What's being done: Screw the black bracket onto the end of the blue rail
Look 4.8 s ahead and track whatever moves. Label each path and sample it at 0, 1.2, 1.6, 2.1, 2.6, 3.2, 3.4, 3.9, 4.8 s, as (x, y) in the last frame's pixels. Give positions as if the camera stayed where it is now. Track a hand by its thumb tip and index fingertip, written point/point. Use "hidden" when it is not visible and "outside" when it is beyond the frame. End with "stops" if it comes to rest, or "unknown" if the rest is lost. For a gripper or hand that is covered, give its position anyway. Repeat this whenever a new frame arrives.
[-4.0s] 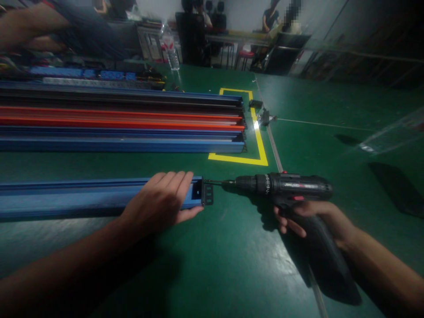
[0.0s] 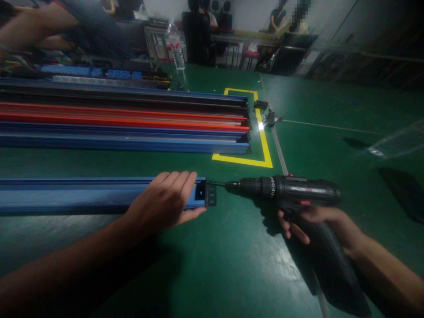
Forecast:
right hand: (307, 216)/(282, 213) (307, 217)/(278, 214) (306, 216)/(281, 217) (304, 218)/(283, 219) (306, 218)/(287, 220) stops

